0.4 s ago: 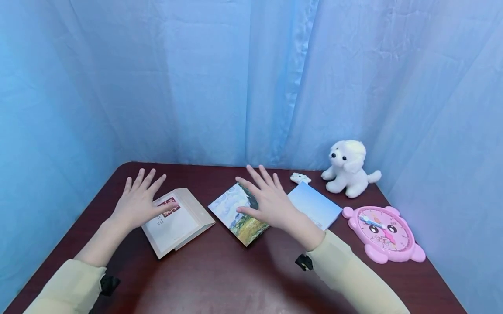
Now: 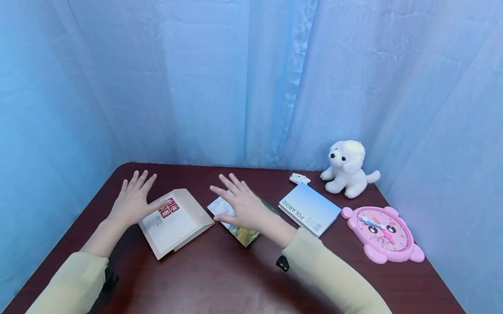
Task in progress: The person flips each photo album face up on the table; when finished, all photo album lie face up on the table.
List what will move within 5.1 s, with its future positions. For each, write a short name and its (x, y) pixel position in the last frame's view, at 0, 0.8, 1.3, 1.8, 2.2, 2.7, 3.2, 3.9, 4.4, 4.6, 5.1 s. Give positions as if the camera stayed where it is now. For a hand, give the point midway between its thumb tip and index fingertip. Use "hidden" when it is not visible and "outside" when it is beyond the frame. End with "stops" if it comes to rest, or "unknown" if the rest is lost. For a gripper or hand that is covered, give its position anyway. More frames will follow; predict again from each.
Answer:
beige photo album with red Chinese characters: (174, 222) (174, 222) (175, 222) (175, 220) (175, 218) (175, 215) (178, 213) (182, 194) (183, 185) stops
left hand: (167, 188) (169, 193) (177, 196) (176, 194) (175, 191) (175, 185) (174, 183) (167, 171) (168, 165) stops
right hand: (218, 201) (206, 216) (207, 216) (205, 214) (204, 211) (200, 208) (201, 205) (202, 201) (201, 204) stops

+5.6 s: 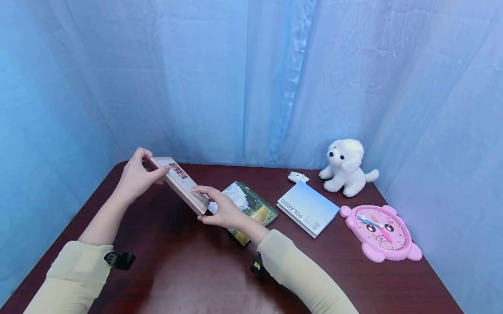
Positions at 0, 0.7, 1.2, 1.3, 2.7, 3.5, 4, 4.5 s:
beige photo album with red Chinese characters: (182, 186) (177, 185) (174, 187) (173, 189) (164, 195) (166, 211) (164, 218) (163, 223)
left hand: (166, 164) (162, 158) (157, 161) (156, 162) (146, 170) (153, 194) (153, 205) (155, 209)
right hand: (200, 203) (200, 203) (204, 195) (204, 196) (197, 200) (196, 218) (195, 225) (195, 227)

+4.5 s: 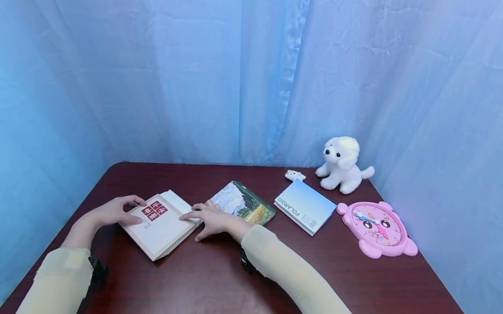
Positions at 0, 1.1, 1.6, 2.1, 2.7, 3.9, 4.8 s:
green photo album with landscape painting: (240, 210) (240, 210) (240, 210) (240, 210) (240, 213) (247, 206) (247, 189)
left hand: (151, 211) (203, 184) (227, 187) (237, 188) (242, 191) (244, 181) (236, 165)
right hand: (192, 228) (229, 212) (258, 211) (267, 206) (267, 208) (267, 202) (265, 197)

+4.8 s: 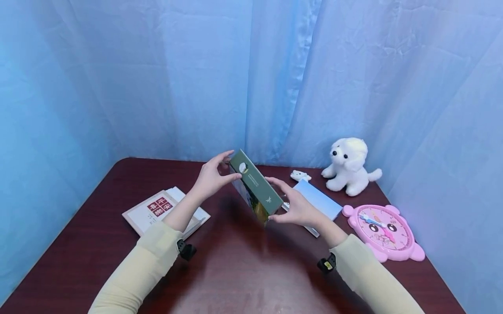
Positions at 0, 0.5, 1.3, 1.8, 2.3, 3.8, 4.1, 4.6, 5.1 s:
green photo album with landscape painting: (255, 188) (253, 189) (251, 191) (251, 189) (250, 192) (243, 208) (242, 209) (241, 216) (241, 217)
left hand: (242, 163) (242, 169) (236, 168) (233, 167) (232, 166) (229, 195) (226, 198) (222, 204) (222, 204)
right hand: (271, 197) (270, 203) (262, 210) (265, 206) (273, 195) (264, 209) (263, 210) (261, 215) (263, 215)

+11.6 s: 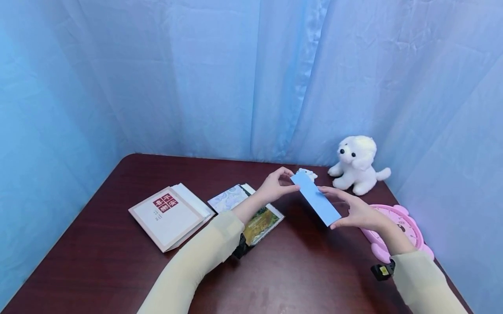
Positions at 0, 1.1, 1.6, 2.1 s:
blue and white Polaroid photo album: (316, 198) (311, 209) stops
left hand: (300, 182) (295, 195) (294, 202) (293, 205)
right hand: (329, 206) (317, 214) (318, 219) (321, 221)

